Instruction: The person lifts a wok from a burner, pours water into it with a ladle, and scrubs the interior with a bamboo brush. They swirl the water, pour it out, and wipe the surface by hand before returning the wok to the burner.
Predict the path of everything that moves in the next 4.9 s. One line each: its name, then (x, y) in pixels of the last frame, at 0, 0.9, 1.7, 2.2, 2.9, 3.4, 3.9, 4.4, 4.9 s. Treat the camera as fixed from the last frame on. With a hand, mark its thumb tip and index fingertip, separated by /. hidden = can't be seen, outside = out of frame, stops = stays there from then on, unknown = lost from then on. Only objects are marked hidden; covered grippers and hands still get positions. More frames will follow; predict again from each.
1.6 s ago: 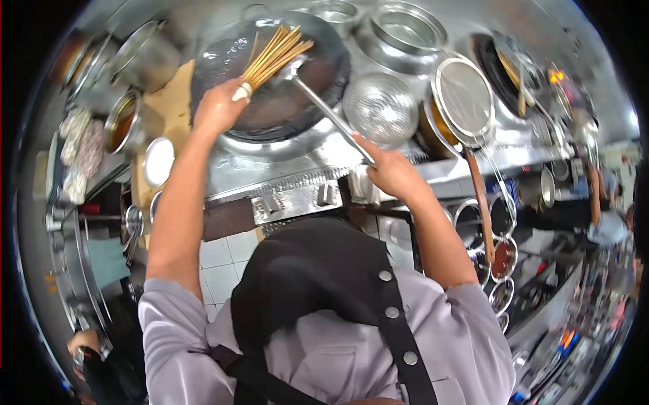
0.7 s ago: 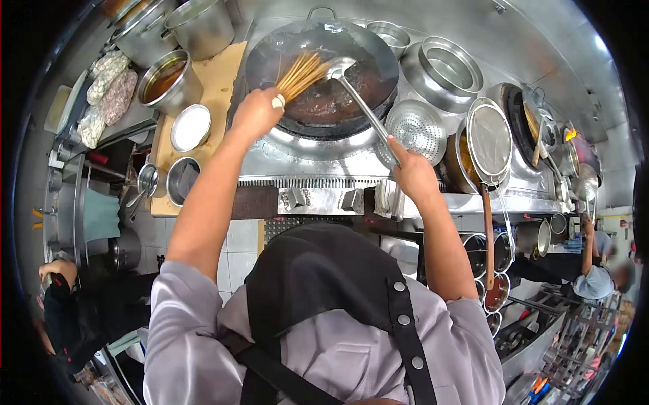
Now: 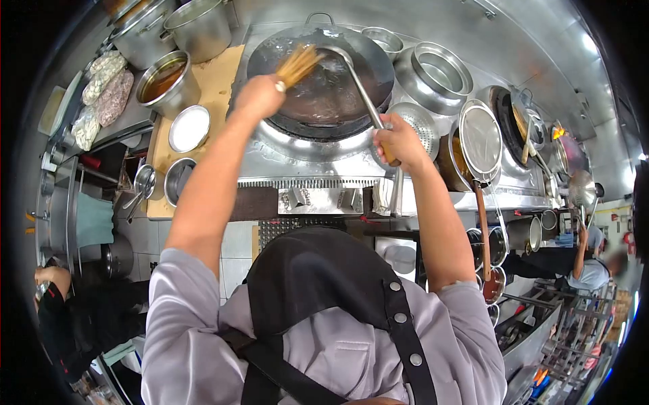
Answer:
bamboo wok brush: (295, 67) (374, 93) (314, 70) (344, 115) (254, 115) (223, 78) (343, 87) (374, 53) (277, 99)
long-handled steel ladle: (362, 91) (466, 112) (467, 91) (431, 127) (390, 157) (409, 102) (458, 89) (458, 86) (437, 142)
left hand: (288, 96)/(286, 82) (336, 99)/(348, 85) (289, 77)/(286, 73) (313, 116)/(322, 102) (217, 149)/(220, 126) (198, 116)/(196, 98) (312, 97)/(313, 87) (361, 71)/(355, 62) (252, 114)/(255, 106)
right hand: (375, 135)/(376, 124) (468, 165)/(471, 153) (491, 99)/(493, 102) (478, 169)/(467, 171) (417, 229)/(411, 240) (404, 154)/(411, 143) (462, 94)/(464, 94) (496, 103)/(496, 107) (420, 216)/(433, 196)

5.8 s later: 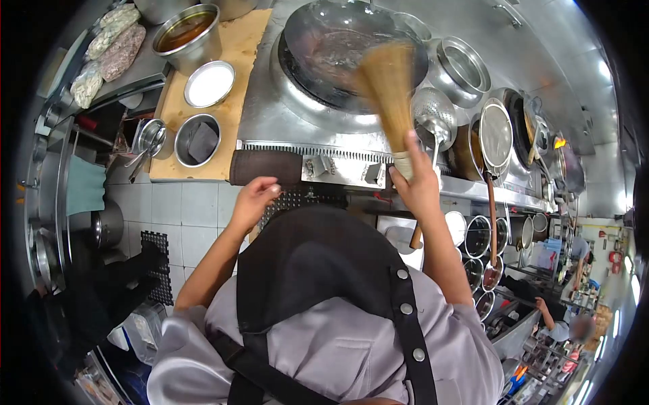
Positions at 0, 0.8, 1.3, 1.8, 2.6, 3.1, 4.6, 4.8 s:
bamboo wok brush: (392, 106) (421, 142) (279, 104) (265, 142) (256, 127) (264, 118) stops
long-handled steel ladle: (435, 157) (435, 157) (432, 164) (488, 80) (484, 100) (440, 152) (464, 167) (469, 168)
left hand: (278, 188)/(279, 181) (292, 173)/(291, 165) (314, 146)/(297, 131) (293, 171)/(285, 166) (262, 161)/(244, 140) (275, 153)/(266, 132) (382, 116)/(389, 100) (362, 105)/(367, 91)
right hand: (400, 175)/(416, 138) (436, 196)/(445, 163) (416, 218)/(426, 208) (482, 104)/(482, 105) (523, 134)/(524, 137) (481, 205)/(471, 210) (498, 229)/(486, 214) (499, 231)/(486, 214)

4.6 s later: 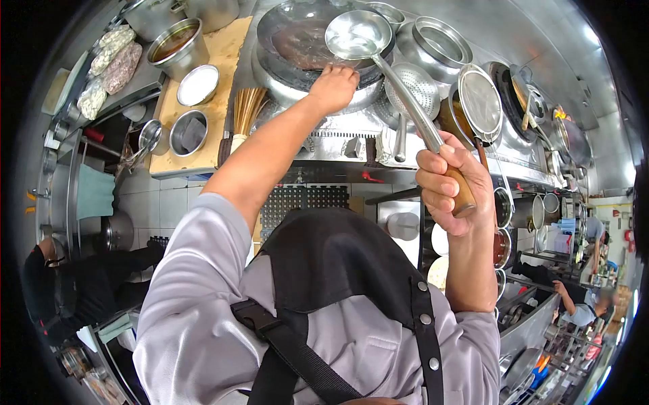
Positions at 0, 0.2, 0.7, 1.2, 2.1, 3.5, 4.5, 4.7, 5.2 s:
long-handled steel ladle: (398, 89) (402, 88) (406, 81) (416, 84) (426, 125) (403, 132) (416, 116) stops
left hand: (347, 87)/(351, 72) (326, 80)/(330, 67) (334, 73)/(330, 71) (348, 78)/(342, 74) (331, 72)/(331, 68) (311, 58)/(320, 59) (331, 71)/(326, 70) (330, 76)/(324, 79) (345, 72)/(333, 74)
right hand: (452, 144)/(437, 132) (454, 146)/(437, 134) (457, 149)/(440, 133) (442, 162)/(433, 138) (403, 190)/(417, 172) (402, 242)/(402, 236) (393, 183)/(399, 178) stops

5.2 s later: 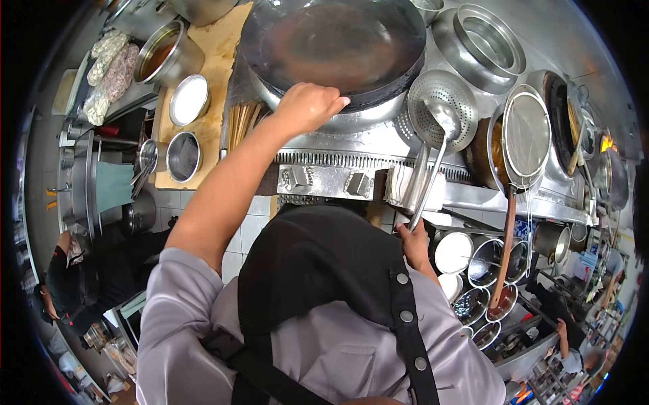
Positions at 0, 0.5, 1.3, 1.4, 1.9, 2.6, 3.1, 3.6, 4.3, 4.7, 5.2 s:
long-handled steel ladle: (437, 162) (437, 162) (436, 162) (435, 164) (433, 168) (428, 175) (425, 179) (437, 172) (432, 172) (431, 172) (434, 177)
left hand: (344, 100)/(329, 102) (317, 128)/(320, 112) (317, 102)/(320, 100) (317, 102)/(320, 100) (319, 104)/(323, 101) (306, 91)/(315, 91) (284, 85)/(298, 88) (337, 102)/(325, 102) (231, 99)/(280, 97) (276, 110)/(293, 112) (313, 107)/(316, 96)
right hand: (399, 225)/(407, 218) (400, 226)/(407, 220) (399, 223)/(405, 217) (399, 224)/(404, 218) (400, 223)/(406, 218) (405, 231)/(414, 224) (402, 237)/(411, 230) (413, 229)/(420, 226) (404, 227)/(413, 220) (404, 231)/(412, 225) (404, 255)/(410, 239)

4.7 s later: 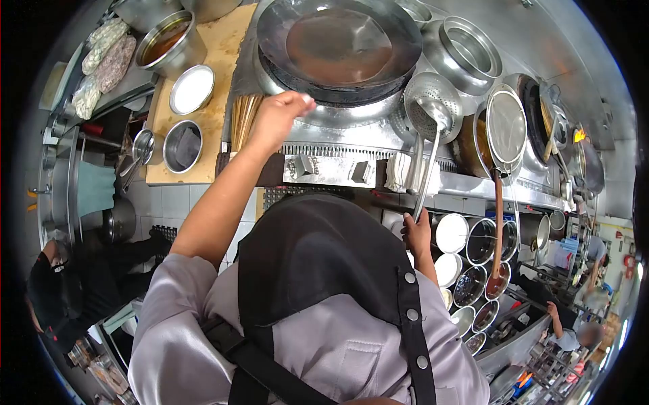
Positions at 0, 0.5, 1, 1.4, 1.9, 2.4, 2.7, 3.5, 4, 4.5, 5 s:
long-handled steel ladle: (433, 154) (446, 147) (365, 172) (377, 179) (356, 180) (410, 205) (414, 174) (421, 93) (451, 93) (446, 69) (383, 57)
large black wok: (339, 43) (339, 43) (326, 50) (327, 51) (328, 48) (335, 46) (336, 46) (339, 42) (340, 41) stops
left hand: (303, 92)/(313, 97) (334, 93)/(335, 84) (327, 91)/(328, 83) (326, 89)/(329, 80) (324, 89)/(326, 83) (333, 88)/(332, 84) (337, 82)/(333, 84) (308, 87)/(308, 81) (318, 87)/(317, 84) (339, 95)/(337, 88) (334, 94)/(333, 86)
right hand: (406, 215)/(412, 210) (416, 229)/(418, 216) (369, 256)/(362, 242) (349, 257)/(345, 243) (343, 258)/(337, 248) (375, 272)/(371, 259) (406, 267)/(418, 255) (498, 161)/(488, 148) (520, 155)/(509, 142) (477, 133)/(472, 120) (385, 101)/(389, 90)

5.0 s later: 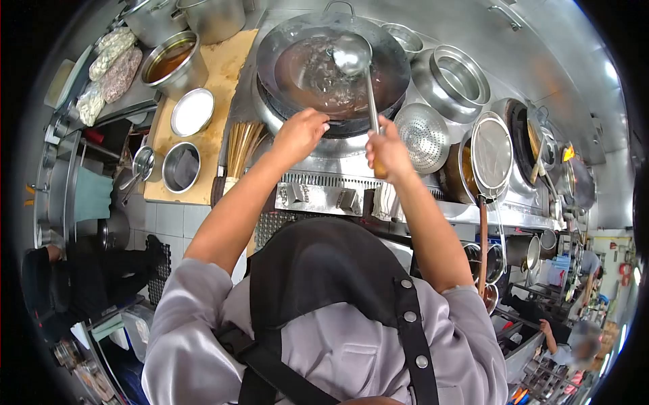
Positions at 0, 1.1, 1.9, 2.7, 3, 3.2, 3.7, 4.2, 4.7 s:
bamboo wok brush: (240, 152) (240, 152) (240, 152) (234, 149) (276, 124) (335, 71) (335, 49) (299, 65) (302, 70)
long-handled steel ladle: (370, 93) (373, 145) (405, 153) (414, 183) (412, 166) stops
left hand: (325, 127)/(324, 119) (314, 123)/(322, 114) (337, 129)/(338, 121) (239, 170)/(225, 147) (285, 158)/(276, 127) (317, 152)/(323, 134) (346, 125)/(331, 131) stops
right hand: (371, 134)/(376, 123) (423, 198)/(411, 179) (445, 248)/(437, 213) (392, 237)/(403, 221) (294, 188)/(305, 152) (354, 123)/(364, 98) (358, 67)/(359, 59) (331, 88)/(325, 75) (331, 77)/(323, 64)

